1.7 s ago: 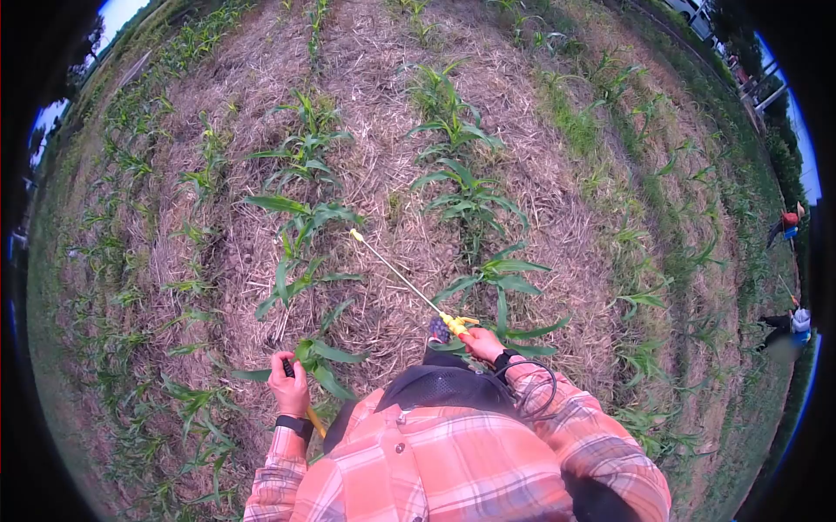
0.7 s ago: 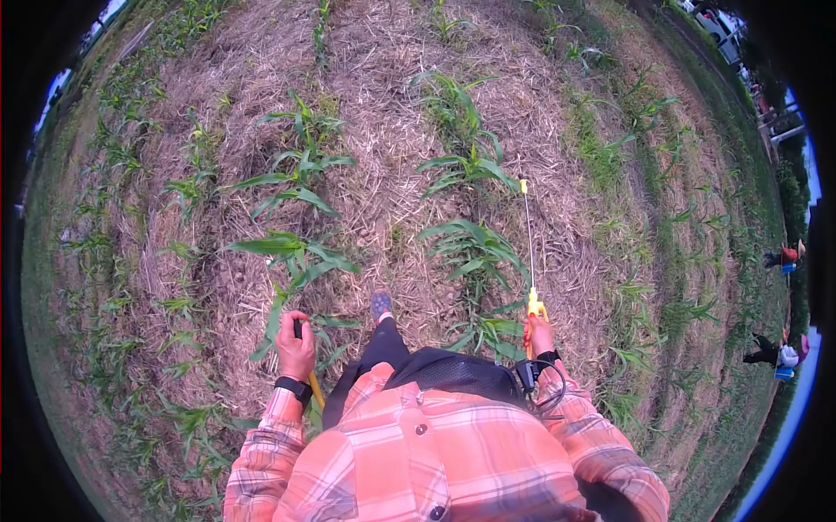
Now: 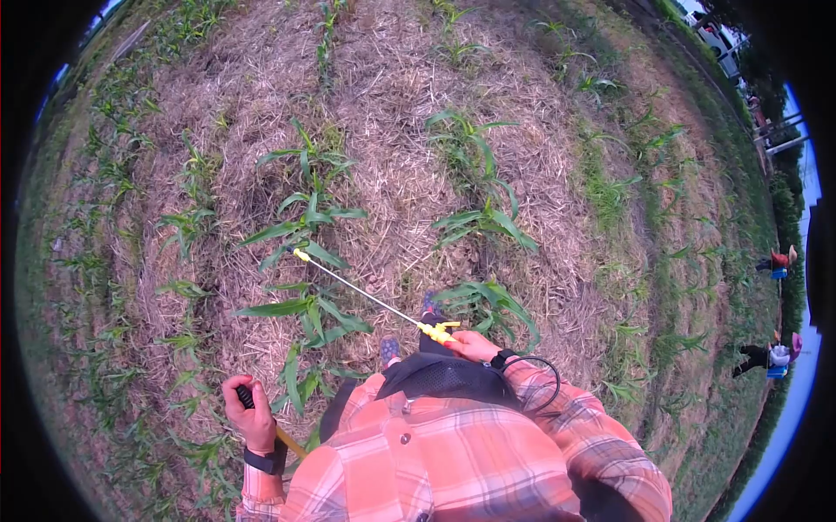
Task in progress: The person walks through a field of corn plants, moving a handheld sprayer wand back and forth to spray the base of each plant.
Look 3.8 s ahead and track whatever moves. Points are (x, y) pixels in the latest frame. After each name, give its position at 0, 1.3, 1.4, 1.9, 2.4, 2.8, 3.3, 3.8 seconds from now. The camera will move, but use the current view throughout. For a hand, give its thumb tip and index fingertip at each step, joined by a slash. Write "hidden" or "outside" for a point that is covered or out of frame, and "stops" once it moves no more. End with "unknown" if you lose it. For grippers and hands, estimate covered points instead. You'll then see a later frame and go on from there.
sprayer wand with yellow trigger and nozzle: (381, 304) (521, 141) (486, 125) (349, 120) (426, 67) (518, 72) (462, 33) (365, 11)
yellow sprayer pump lever with black grip: (270, 424) (312, 188) (302, 178) (260, 106) (330, 66) (339, 19) (325, 21) outside
left hand: (254, 385)/(250, 383) (315, 155)/(310, 149) (305, 148)/(301, 141) (266, 91)/(261, 84) (335, 54)/(332, 49) (340, 13)/(338, 9) (330, 15)/(328, 13) outside
right hand: (446, 344)/(454, 352) (525, 185)/(520, 194) (499, 166)/(496, 175) (411, 133)/(415, 142) (459, 93)/(460, 101) (520, 92)/(515, 98) (469, 48)/(466, 54) (407, 14)/(411, 20)

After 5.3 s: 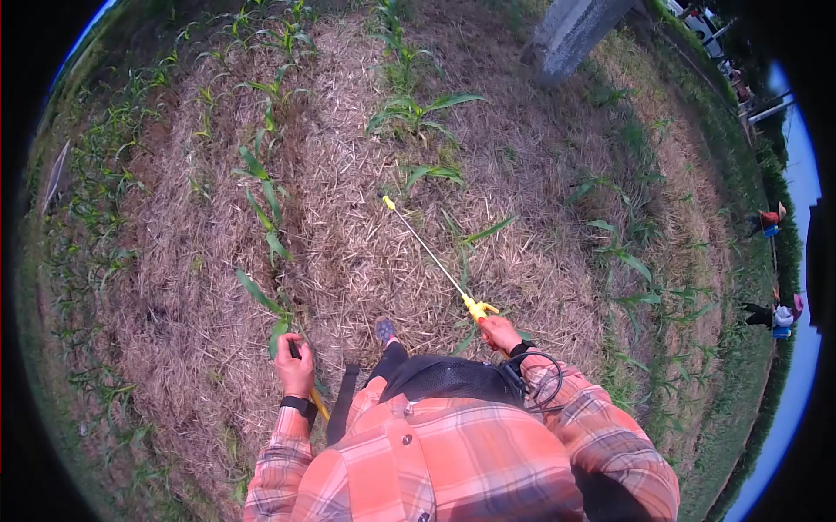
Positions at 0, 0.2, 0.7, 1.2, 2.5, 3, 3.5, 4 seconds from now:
sprayer wand with yellow trigger and nozzle: (439, 265) (365, 281) (371, 219) (501, 136) (310, 88) (402, 35) (460, 25) outside
yellow sprayer pump lever with black grip: (308, 384) (281, 378) (283, 287) (285, 192) (235, 66) (292, 27) outside (278, 1)
left hand: (305, 345)/(298, 342) (275, 338)/(269, 335) (278, 247)/(273, 243) (283, 157)/(279, 153) (238, 55)/(234, 53) (297, 19)/(295, 17) outside outside
right hand: (480, 319)/(481, 331) (435, 317)/(441, 325) (432, 247)/(439, 259) (516, 178)/(510, 188) (361, 86)/(365, 97) (422, 53)/(421, 60) (460, 38)/(454, 44) (380, 3)/(380, 8)

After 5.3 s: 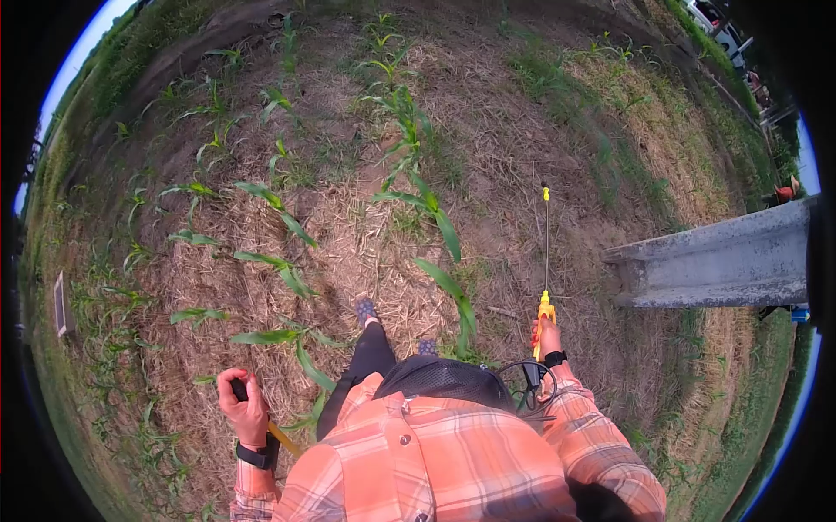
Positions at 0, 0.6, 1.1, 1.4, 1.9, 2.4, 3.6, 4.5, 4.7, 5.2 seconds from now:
sprayer wand with yellow trigger and nozzle: (546, 266) (375, 190) (299, 222) (343, 150) (471, 114) (413, 71) (414, 19) (307, 10) (269, 29) (241, 52)
yellow sprayer pump lever with black grip: (268, 423) (247, 303) (196, 275) (229, 206) (239, 140) (247, 122) (287, 59) (235, 60) (230, 67) (223, 41)
left hand: (254, 375)/(249, 374) (246, 270)/(242, 266) (198, 246)/(190, 240) (232, 179)/(228, 174) (246, 118)/(244, 114) (254, 105)/(251, 102) (293, 51)/(289, 47) (232, 56)/(230, 56) (224, 66)/(221, 66) (210, 49)/(208, 49)
right hand: (544, 314)/(535, 322) (417, 245)/(418, 258) (353, 237)/(366, 248) (382, 182)/(385, 194) (470, 147)/(462, 157) (424, 98)/(418, 106) (422, 36)/(418, 42) (322, 12)/(323, 17) (293, 21)/(296, 25) (273, 30)/(279, 31)

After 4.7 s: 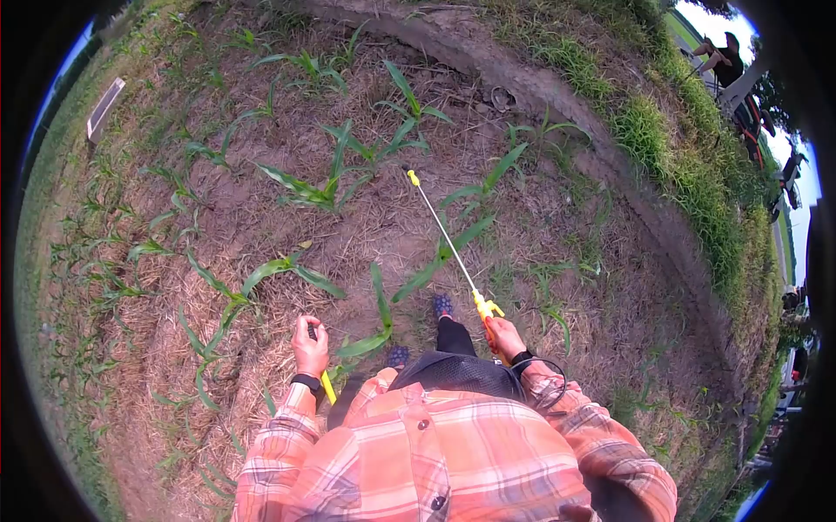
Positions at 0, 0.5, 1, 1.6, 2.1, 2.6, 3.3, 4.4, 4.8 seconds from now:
sprayer wand with yellow trigger and nozzle: (457, 257) (386, 247) (421, 145) (284, 188) (247, 202) (271, 86) (194, 146) (181, 100) (166, 108)
yellow sprayer pump lever with black grip: (323, 372) (328, 368) (325, 320) (221, 304) (233, 254) (228, 196) (175, 213) (151, 185) (102, 187)
left hand: (321, 325)/(316, 324) (303, 322)/(296, 321) (303, 284)/(299, 282) (203, 286)/(197, 290) (204, 242)/(199, 247) (204, 189)/(200, 194) (161, 215)/(160, 218) (137, 191)/(136, 194) (95, 201)/(95, 202)
right hand: (490, 316)/(484, 327) (458, 272)/(464, 280) (455, 182)/(454, 194) (342, 172)/(355, 176) (298, 160)/(306, 161) (304, 87)/(312, 94) (222, 127)/(230, 128) (200, 96)/(204, 100) (180, 104)/(185, 107)

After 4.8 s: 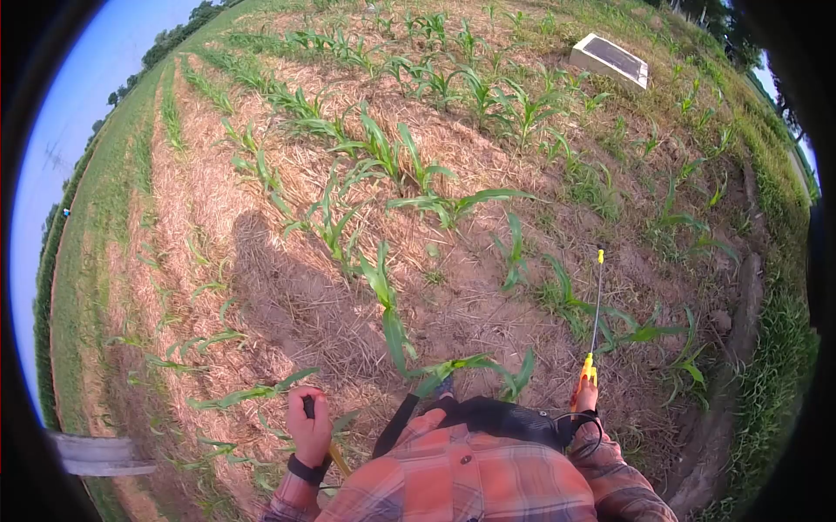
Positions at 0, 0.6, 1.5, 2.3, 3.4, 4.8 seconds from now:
sprayer wand with yellow trigger and nozzle: (594, 329) (464, 282) (596, 179) (514, 120) (487, 58) (387, 42)
yellow sprayer pump lever with black grip: (329, 444) (354, 376) (457, 206) (424, 141) (418, 74) (342, 38)
left hand: (319, 398)/(317, 395) (352, 333)/(349, 332) (450, 175)/(447, 174) (413, 125)/(412, 123) (403, 67)/(401, 67) (331, 38)/(331, 39)
right hand: (587, 374)/(578, 384) (511, 338)/(512, 348) (605, 217)/(599, 226) (541, 145)/(542, 155) (510, 74)/(511, 81) (410, 43)/(413, 48)

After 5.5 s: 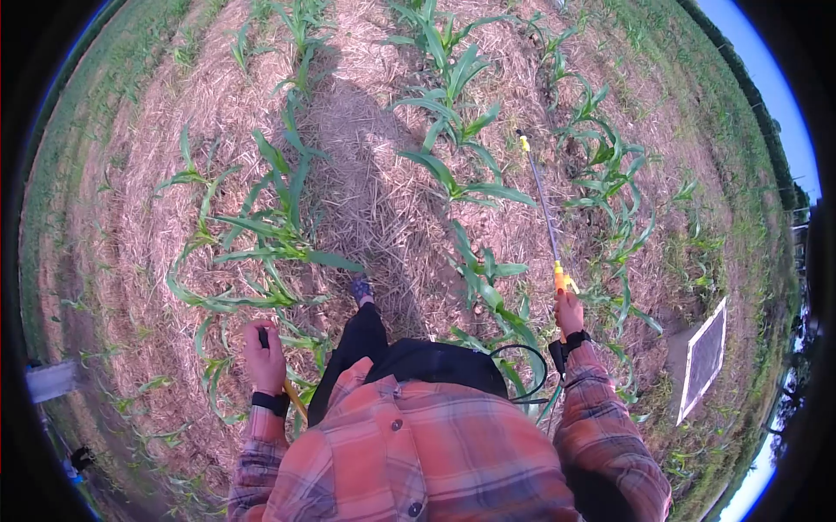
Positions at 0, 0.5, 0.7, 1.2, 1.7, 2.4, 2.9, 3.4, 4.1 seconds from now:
sprayer wand with yellow trigger and nozzle: (547, 224) (369, 174) (340, 163) (429, 72) (467, 39) (342, 16) outside outside outside
yellow sprayer pump lever with black grip: (283, 380) (222, 284) (215, 250) (245, 124) (257, 76) (221, 16) (271, 10) outside outside
left hand: (270, 330)/(269, 327) (219, 240)/(218, 237) (216, 208)/(216, 206) (248, 96)/(247, 96) (259, 59)/(259, 58) (224, 12)/(223, 12) (277, 2)/(276, 3) outside outside
right hand: (561, 289)/(556, 299) (416, 228)/(420, 244) (390, 209)/(396, 222) (447, 112)/(444, 125) (469, 67)/(464, 76) (370, 26)/(374, 35) (387, 5)/(388, 12) outside outside

